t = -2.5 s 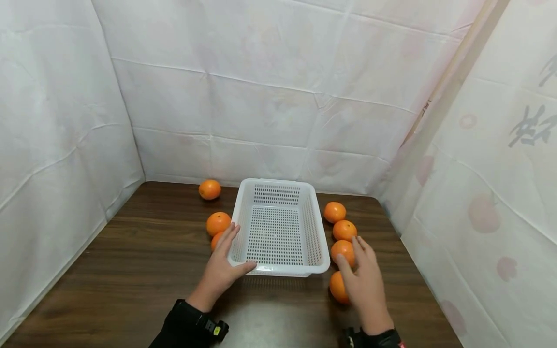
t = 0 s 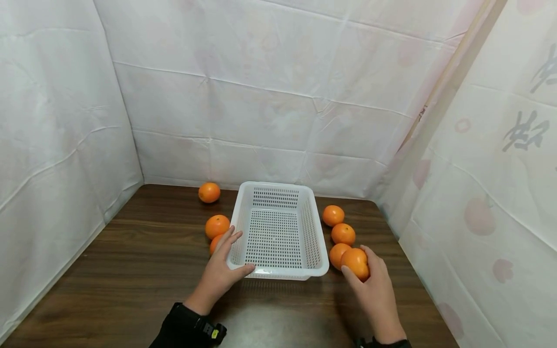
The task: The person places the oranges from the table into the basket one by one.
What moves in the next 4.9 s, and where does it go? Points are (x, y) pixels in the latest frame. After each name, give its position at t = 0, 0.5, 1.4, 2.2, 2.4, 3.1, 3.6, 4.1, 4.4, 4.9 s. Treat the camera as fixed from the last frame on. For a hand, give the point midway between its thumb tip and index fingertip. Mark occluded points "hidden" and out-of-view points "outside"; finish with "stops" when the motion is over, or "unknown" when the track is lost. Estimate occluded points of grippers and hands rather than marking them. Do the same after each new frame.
orange: (355, 264) (348, 254) (329, 244) (315, 244) (313, 244) (304, 245) (300, 245) (297, 248) stops
right hand: (353, 257) (345, 247) (324, 239) (309, 240) (306, 241) (295, 244) (292, 244) (288, 250) (287, 253) (286, 255)

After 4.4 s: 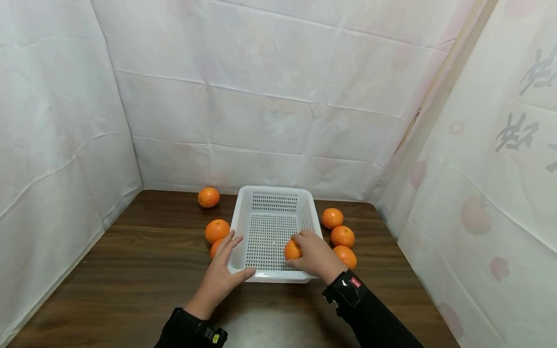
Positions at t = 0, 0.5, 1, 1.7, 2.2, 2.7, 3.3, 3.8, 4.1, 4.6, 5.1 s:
right hand: (287, 255) (286, 257) (285, 258) (286, 262) (287, 262) (286, 263) (285, 255) (285, 250) (293, 244) (343, 224) (351, 234)

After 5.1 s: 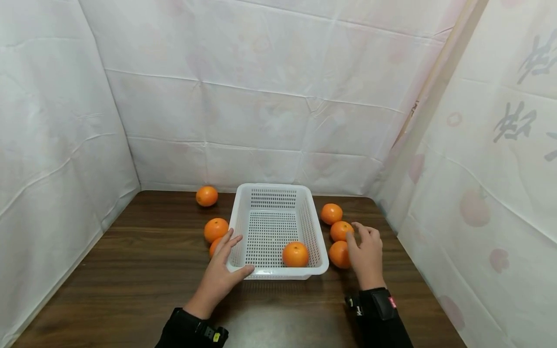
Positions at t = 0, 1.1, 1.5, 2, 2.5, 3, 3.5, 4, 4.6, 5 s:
orange: (342, 254) (341, 253) (341, 254) (340, 254) (340, 255) (340, 254) (341, 253) (345, 248) (349, 242) (353, 238)
right hand: (351, 229) (337, 248) (335, 250) (335, 251) (335, 253) (335, 252) (336, 252) (342, 244) (347, 235) (353, 232)

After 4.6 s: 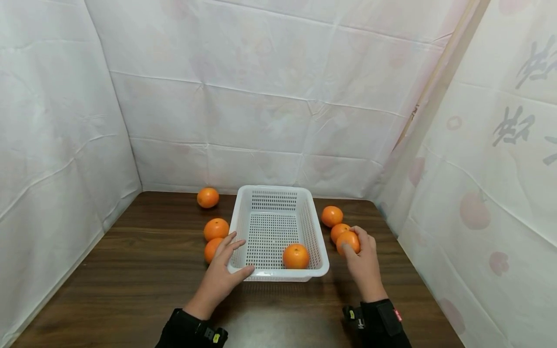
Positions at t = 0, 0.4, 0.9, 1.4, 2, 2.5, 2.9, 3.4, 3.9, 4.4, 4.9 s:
orange: (349, 244) (353, 239) (353, 239) (356, 239) (356, 239) (356, 241) (356, 240) (355, 238) (352, 238) (347, 236) (339, 234)
right hand: (347, 237) (353, 234) (351, 232) (354, 232) (353, 232) (353, 235) (356, 234) (357, 235) (351, 233) (345, 232) (336, 231)

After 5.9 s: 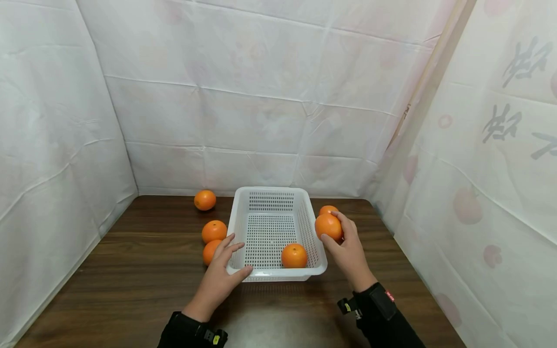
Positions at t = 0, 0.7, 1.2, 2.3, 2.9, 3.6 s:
orange: (329, 228) (326, 225) (322, 220) (314, 217) (309, 221) (304, 224)
right hand: (326, 224) (322, 220) (317, 218) (307, 216) (304, 221) (298, 225)

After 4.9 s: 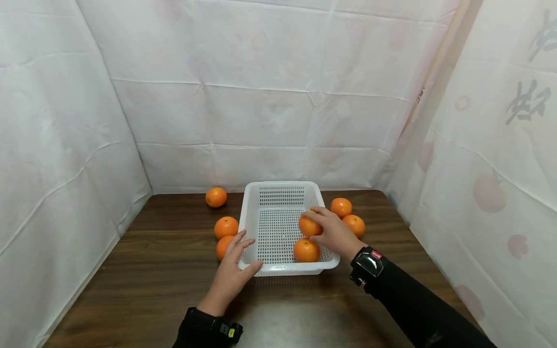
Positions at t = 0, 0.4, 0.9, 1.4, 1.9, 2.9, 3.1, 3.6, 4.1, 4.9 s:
orange: (311, 225) (310, 226) (310, 227) (309, 228) (308, 233) (308, 251) stops
right hand: (305, 228) (304, 230) (303, 230) (304, 231) (303, 237) (301, 248) (301, 250) (302, 248) (303, 239) (343, 217)

